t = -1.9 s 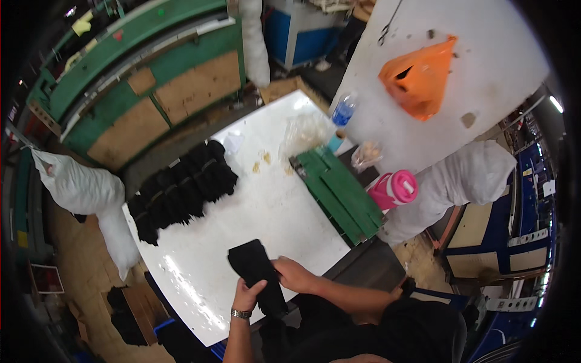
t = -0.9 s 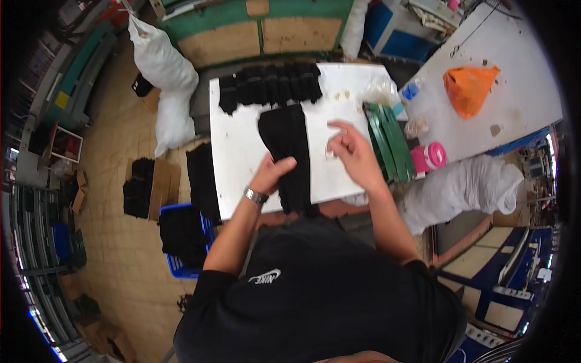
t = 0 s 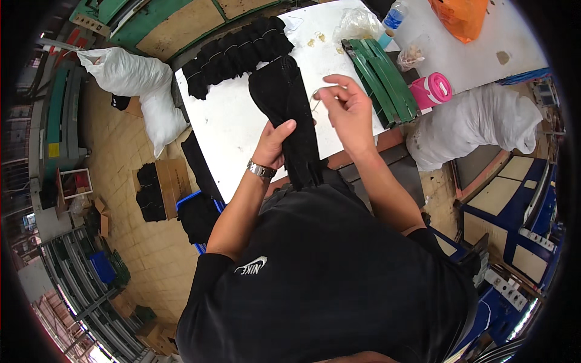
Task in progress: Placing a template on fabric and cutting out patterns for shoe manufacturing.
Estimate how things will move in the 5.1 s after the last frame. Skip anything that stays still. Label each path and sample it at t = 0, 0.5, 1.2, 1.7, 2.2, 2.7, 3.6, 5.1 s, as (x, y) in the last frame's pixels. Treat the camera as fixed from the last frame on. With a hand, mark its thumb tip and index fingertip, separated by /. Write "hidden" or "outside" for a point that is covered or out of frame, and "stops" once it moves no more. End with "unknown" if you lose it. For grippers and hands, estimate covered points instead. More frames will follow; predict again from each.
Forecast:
stack of black cut fabric pieces: (290, 118) (258, 150) (279, 148) (256, 148) (212, 106) (206, 76) stops
rubber band: (315, 102) (306, 121) (306, 135) (258, 143) hidden hidden hidden hidden
green metal cutting die: hidden hidden hidden hidden hidden hidden (431, 330) (459, 268)
green metal cutting die: hidden hidden hidden hidden hidden hidden (339, 327) (436, 281)
left hand: (289, 122)/(300, 113) (264, 164)/(262, 134) (281, 159)/(273, 133) (259, 144)/(258, 139) (200, 95)/(205, 95) (266, 169)/(268, 167) (362, 300)/(370, 308) (449, 273)/(451, 266)
right hand: (323, 93)/(324, 81) (310, 114)/(301, 96) (349, 96)/(308, 52) (325, 134)/(326, 115) (373, 204)/(381, 192) (327, 257)/(333, 254) (314, 311)/(311, 317) (445, 293)/(444, 292)

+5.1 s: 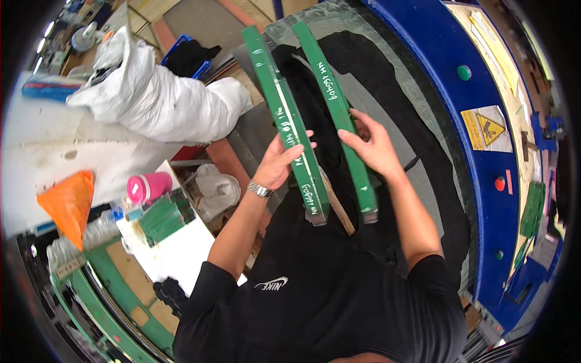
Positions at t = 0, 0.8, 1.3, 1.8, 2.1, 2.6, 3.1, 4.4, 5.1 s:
green metal cutting die: (287, 127) (245, 193) (201, 246) (182, 264) (163, 274) (176, 262) (191, 237) hidden hidden
green metal cutting die: (340, 121) (259, 166) (207, 228) (180, 246) (168, 246) (175, 228) (175, 228) hidden hidden
left hand: (299, 147)/(298, 127) (259, 211)/(252, 189) (207, 242)/(207, 236) (184, 272)/(185, 250) (170, 280)/(169, 274) (180, 256)/(180, 253) (191, 233)/(193, 229) (203, 186)/(201, 180) (323, 161)/(327, 153)
right hand: (340, 133)/(350, 112) (253, 203)/(250, 181) (197, 247)/(194, 237) (170, 267)/(171, 259) (157, 267)/(159, 261) (179, 236)/(182, 229) (293, 220)/(298, 212) (429, 313)/(432, 314) (520, 240)/(519, 245)

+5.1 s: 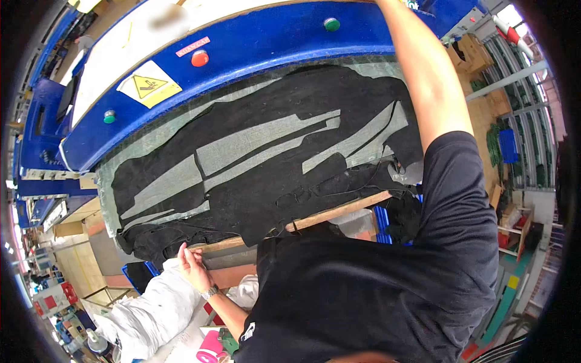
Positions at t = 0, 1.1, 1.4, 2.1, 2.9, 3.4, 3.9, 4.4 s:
green-handled scissors: hidden (370, 178) (364, 162) (354, 153) (351, 151) (252, 160) (344, 186) (346, 166)
large black fabric sheet with cutouts: (263, 168) (296, 171) (292, 171) (289, 176) (274, 191) (254, 204) (251, 203) (258, 199)
left hand: (185, 249)/(184, 241) (305, 158)/(300, 137) (302, 156)/(299, 134) (304, 157)/(304, 144) (270, 196)/(269, 181) (261, 239)/(255, 236) (232, 241)/(232, 242) (229, 250)/(225, 250)
right hand: outside (371, 195)/(377, 196) (368, 158)/(361, 183) (350, 157)/(359, 175) (352, 151)/(356, 169) (240, 160)/(273, 163) (349, 179)/(353, 205) (349, 158)/(342, 186)

